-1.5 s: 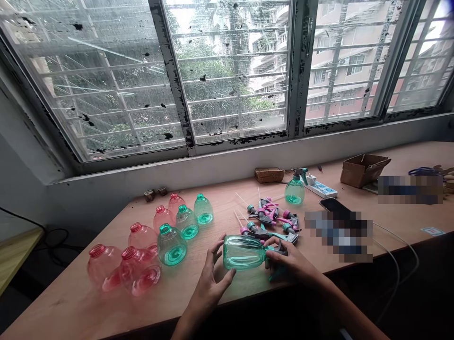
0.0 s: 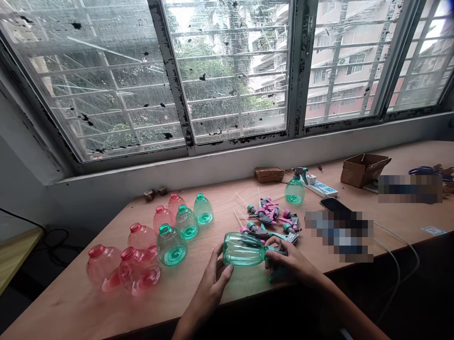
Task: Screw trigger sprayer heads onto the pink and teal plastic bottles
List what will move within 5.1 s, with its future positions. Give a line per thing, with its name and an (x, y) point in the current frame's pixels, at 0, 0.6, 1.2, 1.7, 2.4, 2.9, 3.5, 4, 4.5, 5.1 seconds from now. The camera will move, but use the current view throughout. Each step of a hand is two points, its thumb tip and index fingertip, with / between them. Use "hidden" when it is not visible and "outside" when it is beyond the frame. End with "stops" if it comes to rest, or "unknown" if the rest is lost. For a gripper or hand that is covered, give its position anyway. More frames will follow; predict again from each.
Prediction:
left hand: (232, 263)/(229, 242) (235, 264)/(232, 241) (237, 269)/(227, 237) (233, 262)/(227, 238) (235, 266)/(227, 240) (235, 268)/(226, 240) (236, 267)/(226, 240) (236, 267)/(226, 238) (236, 266)/(222, 236) (239, 273)/(226, 240)

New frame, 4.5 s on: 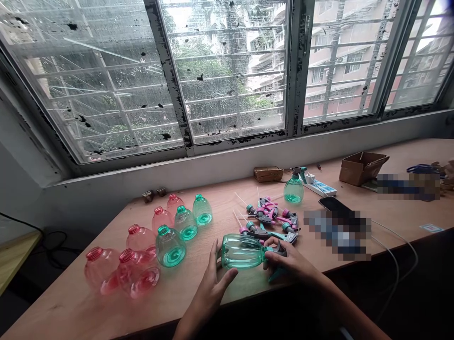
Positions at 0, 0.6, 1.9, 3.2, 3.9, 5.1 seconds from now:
teal plastic bottle with trigger sprayer: (245, 251) (246, 254) (246, 261) (276, 181) (266, 188) (258, 183)
left hand: (235, 267)/(221, 237) (238, 274)/(225, 240) (238, 274)/(229, 242) (244, 286)/(234, 249) (244, 289)/(239, 255) (225, 288)/(234, 254)
right hand: (266, 253)/(266, 249) (267, 255)/(266, 251) (270, 248)/(264, 253) (296, 182)/(296, 176) (263, 170)/(266, 166) (235, 285)/(219, 283)

